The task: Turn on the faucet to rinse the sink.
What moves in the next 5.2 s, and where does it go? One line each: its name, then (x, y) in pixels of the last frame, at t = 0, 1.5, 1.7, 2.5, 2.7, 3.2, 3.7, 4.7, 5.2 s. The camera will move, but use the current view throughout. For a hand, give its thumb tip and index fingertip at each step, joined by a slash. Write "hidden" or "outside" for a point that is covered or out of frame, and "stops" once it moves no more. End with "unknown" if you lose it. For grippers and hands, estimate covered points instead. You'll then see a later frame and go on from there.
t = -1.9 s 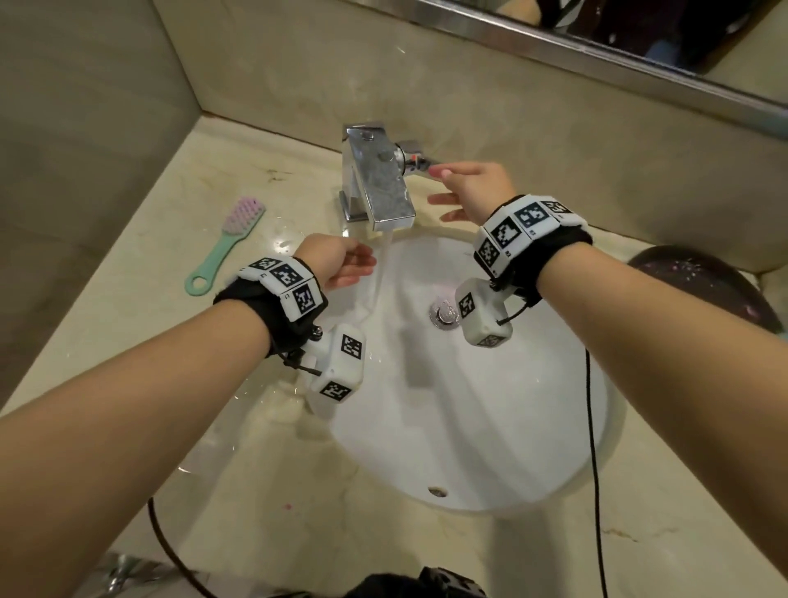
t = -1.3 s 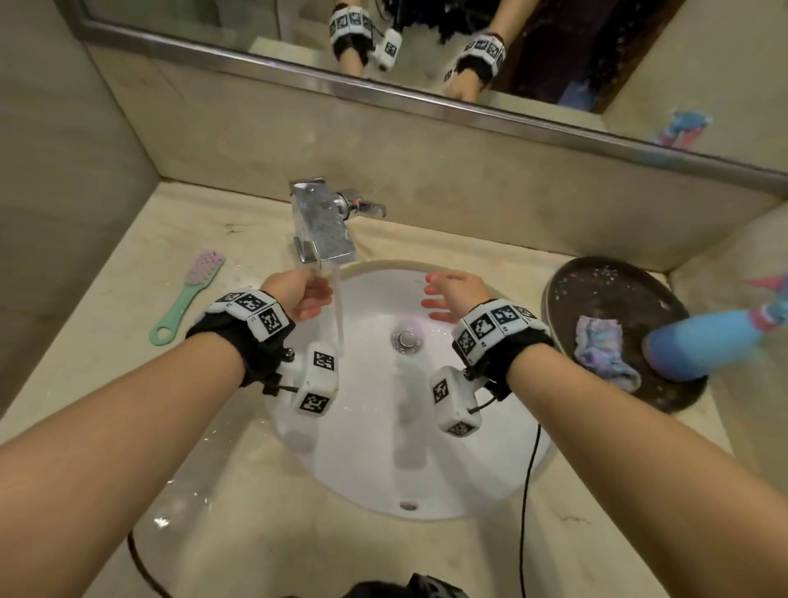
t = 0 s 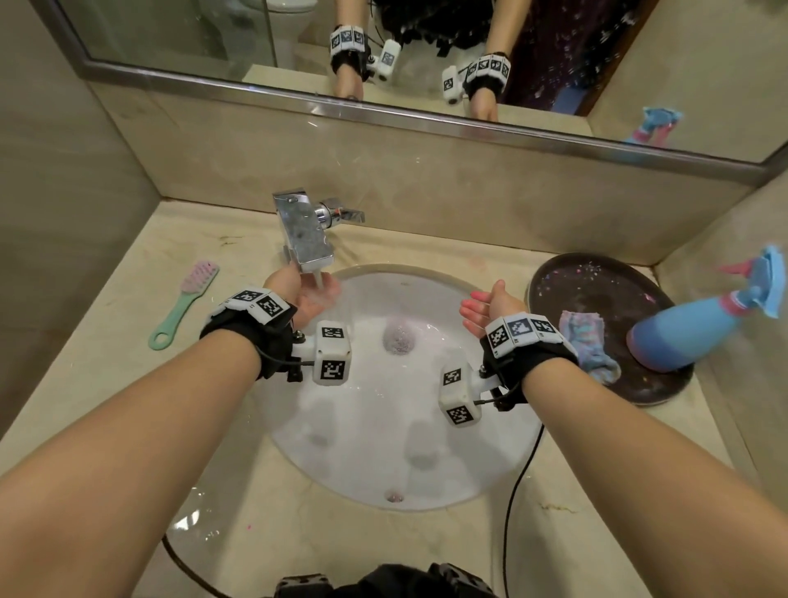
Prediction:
right hand: (496, 280)/(464, 298) (490, 313)/(460, 327) (491, 324)/(465, 339) (478, 340)/(457, 360) (477, 335)/(456, 354) (476, 329)/(446, 342) (484, 344)/(454, 358) (485, 350)/(465, 369) (465, 333)/(442, 347)

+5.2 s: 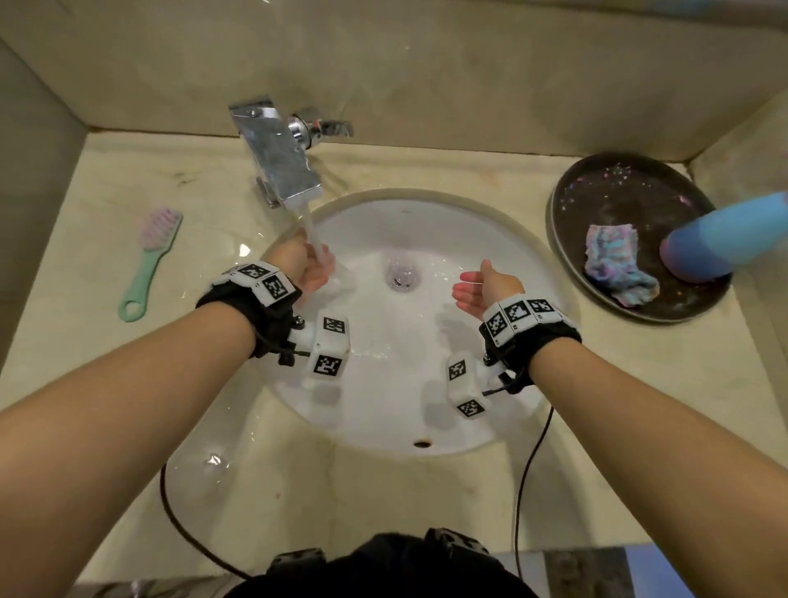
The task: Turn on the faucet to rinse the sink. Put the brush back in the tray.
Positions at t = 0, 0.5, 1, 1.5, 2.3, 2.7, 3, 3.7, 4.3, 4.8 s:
chrome faucet lever handle: (335, 128) (335, 128) (335, 128) (335, 128) (335, 128) (335, 128) (335, 128) (333, 133) (321, 138) (321, 138)
left hand: (308, 227)/(328, 248) (340, 197)/(344, 223) (299, 215)/(326, 244) (276, 226)/(315, 251) (267, 240)/(311, 261) (258, 233)/(300, 254) (223, 219)/(269, 241) (146, 207)/(206, 227) (153, 214)/(203, 236) (28, 266)/(109, 273)
right hand: (483, 263)/(456, 281) (479, 260)/(454, 277) (483, 255)/(457, 273) (496, 255)/(466, 276) (511, 255)/(484, 279) (496, 244)/(472, 264) (431, 194)/(414, 201) (357, 150)/(352, 115) (386, 163)/(373, 164) (270, 245)/(263, 259)

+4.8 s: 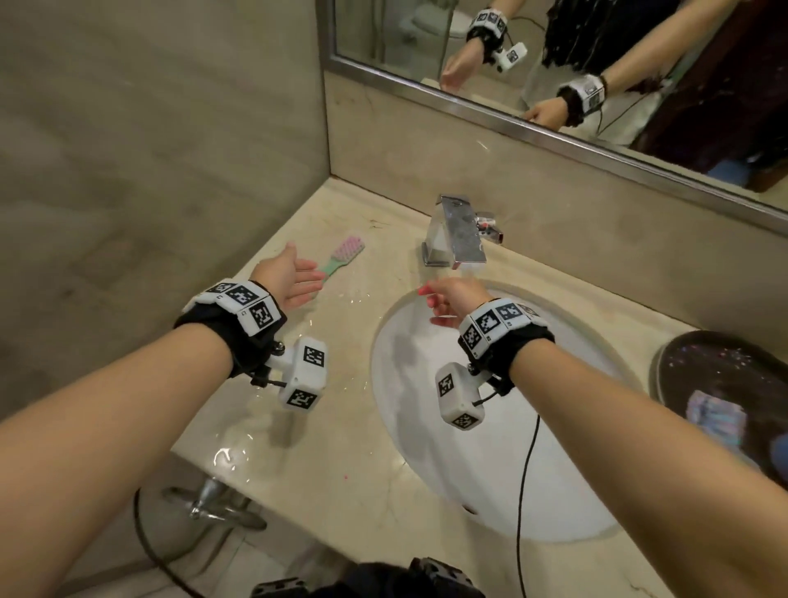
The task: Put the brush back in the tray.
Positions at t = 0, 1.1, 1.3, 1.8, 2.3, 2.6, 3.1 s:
green brush with pink bristles: (334, 265) (333, 266) (330, 266) (360, 278) (566, 350) (733, 412) (763, 445)
left hand: (292, 240)/(322, 262) (309, 258)/(313, 268) (314, 262)/(320, 273) (340, 262)/(350, 279) (493, 310)/(500, 321) (609, 352)/(615, 365) (624, 367)/(630, 384)
right hand: (427, 288)/(421, 294) (329, 275)/(333, 268) (332, 280)/(334, 274) (357, 289)/(366, 288) (554, 369)/(567, 373) (723, 430)/(708, 424) (771, 466)/(771, 480)

